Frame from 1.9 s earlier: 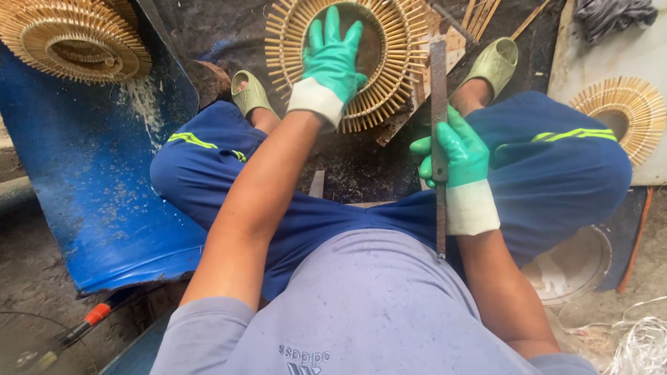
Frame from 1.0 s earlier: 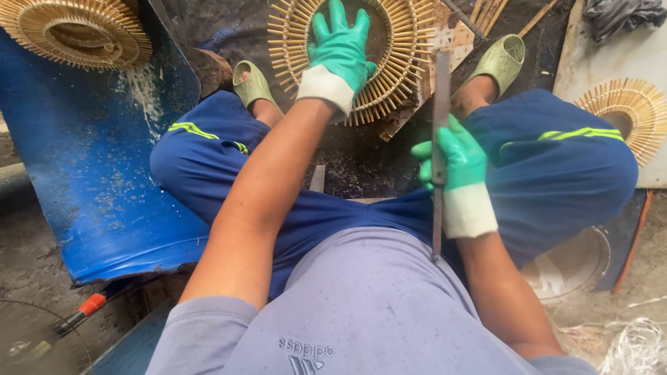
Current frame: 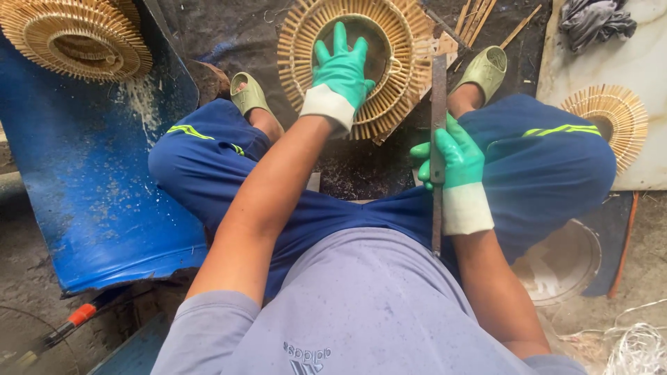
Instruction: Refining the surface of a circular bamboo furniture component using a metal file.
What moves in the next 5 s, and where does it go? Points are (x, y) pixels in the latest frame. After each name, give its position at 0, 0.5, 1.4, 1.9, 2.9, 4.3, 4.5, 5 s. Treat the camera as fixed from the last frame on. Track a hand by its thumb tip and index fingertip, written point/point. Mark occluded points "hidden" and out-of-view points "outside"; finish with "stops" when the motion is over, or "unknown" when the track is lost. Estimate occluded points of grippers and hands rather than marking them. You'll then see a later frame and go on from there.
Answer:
circular spoked bamboo frame: (356, 59) (353, 68) (345, 63) (341, 65) (339, 59) (331, 58) (330, 49) (343, 51)
long flat metal file: (438, 154) (526, 137) (501, 117) (501, 123) (441, 131) (456, 72) (437, 66) (434, 87)
left hand: (369, 88)/(362, 37) (316, 78)/(300, 50) (355, 104)/(326, 43) (347, 109)/(333, 40) (351, 87)/(338, 28) (257, 72)/(234, 55) (342, 71)/(318, 31) (358, 85)/(336, 30)
right hand: (443, 134)/(446, 115) (532, 117)/(524, 103) (435, 96)/(435, 88) (433, 104)/(433, 95) (439, 107)/(427, 91) (439, 63)/(447, 56) (424, 77)/(431, 81) (422, 98)/(429, 98)

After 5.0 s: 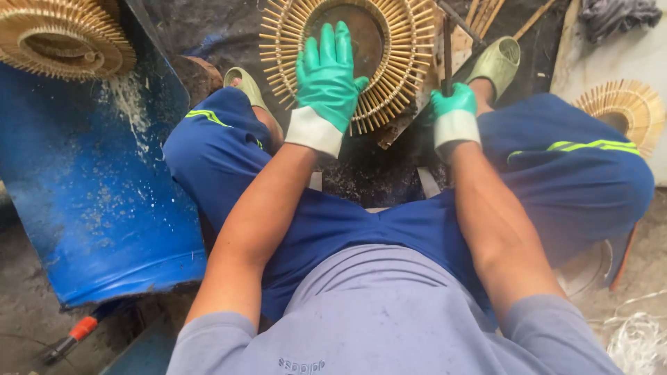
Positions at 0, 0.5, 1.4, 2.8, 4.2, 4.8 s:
circular spoked bamboo frame: (348, 47) (370, 71) (361, 48) (354, 51) (367, 70) (365, 75)
long flat metal file: (448, 78) (502, 112) (494, 51) (453, 171) (515, 94) (491, 81)
flat bamboo stick: hidden (451, 102) (485, 66) (440, 142) (506, 70) (487, 78)
left hand: (366, 84)/(341, 24) (392, 35)/(392, 16) (382, 86)/(364, 20) (382, 83)/(372, 16) (377, 109)/(378, 41) (379, 108)/(380, 40)
right hand: (435, 91)/(442, 91) (497, 145)/(493, 133) (473, 64)/(489, 61) (453, 136)/(426, 134) (489, 64)/(500, 70) (465, 99)/(481, 71)

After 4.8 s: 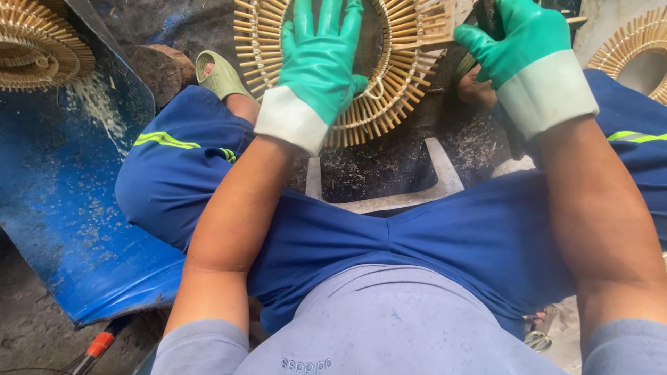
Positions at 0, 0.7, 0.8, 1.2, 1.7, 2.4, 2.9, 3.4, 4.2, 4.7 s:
circular spoked bamboo frame: (340, 44) (332, 47) (328, 50) (325, 49) (323, 42) (317, 36) (324, 31) (328, 28) (340, 30) (337, 27)
long flat metal file: (494, 36) (481, 25) (480, 22) (479, 41) (487, 41) (480, 40) (479, 18) (480, 37) (498, 38) (539, 121)
flat bamboo stick: (488, 33) (479, 32) (478, 34) (469, 21) (474, 11) (467, 18) (473, 17) (473, 12) (487, 16) (456, 105)
left hand: (361, 83)/outside (357, 92)/(348, 7) (343, 96)/(350, 15) (352, 88)/(337, 4) (330, 77)/(344, 8) (337, 78)/outside (356, 66)/outside (360, 64)/outside (364, 73)/outside (360, 73)/outside
right hand: (461, 64)/(480, 25) (456, 33)/(479, 26) (456, 33)/(479, 31) (455, 21)/(472, 16) (449, 7)/(462, 7) (446, 16)/(461, 20) (450, 17)/(465, 9) (457, 9)/(470, 23) (466, 11)/(481, 18) (470, 91)/(465, 82)

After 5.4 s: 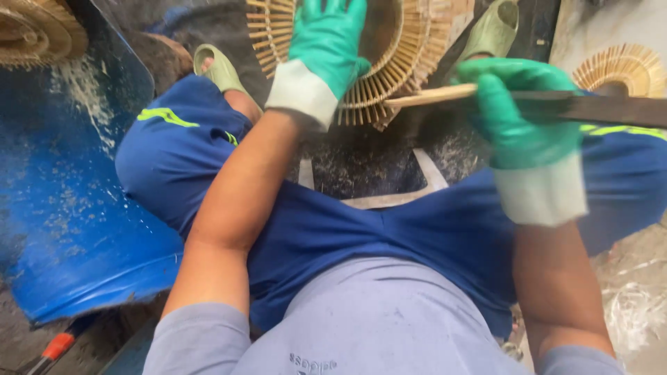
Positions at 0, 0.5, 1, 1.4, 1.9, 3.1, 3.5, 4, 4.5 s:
circular spoked bamboo frame: (349, 26) (354, 26) (351, 23) (353, 33) (357, 28) (353, 33) (354, 54) (346, 62) (351, 59)
long flat metal file: (558, 106) (485, 60) (561, 53) (573, 64) (524, 42) (557, 26) (510, 31) (477, 50) (510, 66)
flat bamboo stick: (464, 93) (481, 51) (510, 49) (490, 63) (507, 41) (500, 16) outside hidden hidden
left hand: (367, 60)/outside (361, 72)/outside (365, 68)/outside (361, 72)/outside (368, 76)/outside (358, 79)/(376, 4) (378, 141)/(380, 81) (354, 123)/(369, 83) (264, 80)/(237, 45)
right hand: (481, 70)/(475, 63) (471, 43)/(483, 44) (529, 28)/(516, 40) (510, 36)/(509, 38) (493, 30)/(507, 35) outside/(547, 0) outside (477, 27)/(463, 32) (495, 34)/(478, 37)

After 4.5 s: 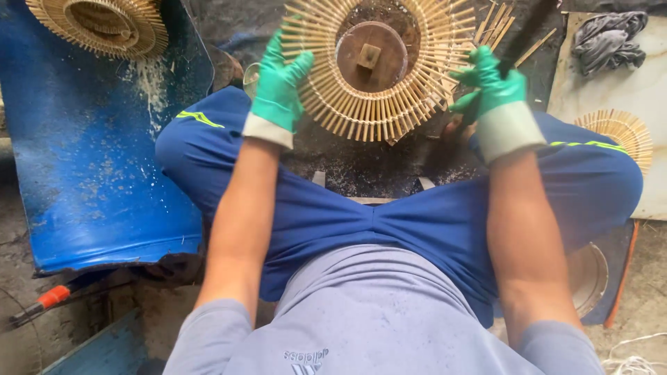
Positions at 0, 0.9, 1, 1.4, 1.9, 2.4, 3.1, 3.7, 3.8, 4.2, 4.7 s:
circular spoked bamboo frame: (377, 50) (373, 63) (372, 64) (369, 65) (369, 67) (367, 67) (363, 66) (371, 59) stops
long flat metal file: (498, 75) (456, 62) (455, 67) (478, 142) (459, 152) (449, 153) (459, 146) stops
left hand: (309, 53)/(295, 24) (387, 104)/(378, 27) (390, 108)/(385, 32) (387, 96)/(392, 20) (382, 94)/(395, 37) unknown
right hand: (486, 45)/(475, 54) (434, 68)/(435, 79) (434, 69)/(437, 79) (479, 116)/(469, 109) (457, 137)/(453, 127) (451, 137)/(450, 128) (477, 124)/(479, 105) (464, 126)/(447, 132) stops

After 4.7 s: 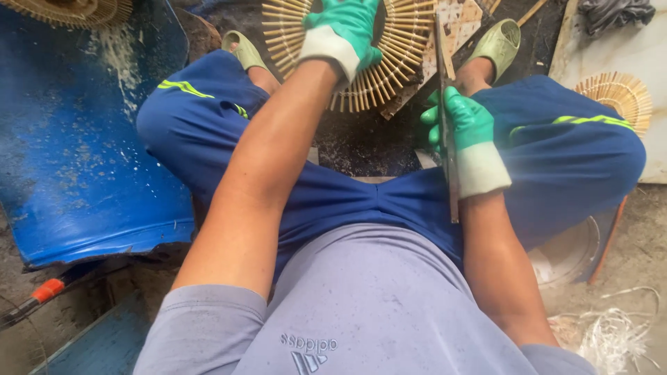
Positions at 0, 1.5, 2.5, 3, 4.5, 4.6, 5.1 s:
long flat metal file: (446, 120) (446, 122) (447, 123) (446, 122) (450, 122) (450, 121) (444, 134)
right hand: (453, 92)/(437, 101) (454, 94)/(438, 103) (456, 95)/(440, 102) (454, 96)/(438, 103) (460, 96)/(441, 102) (458, 95)/(440, 103) (451, 108)/(435, 115)

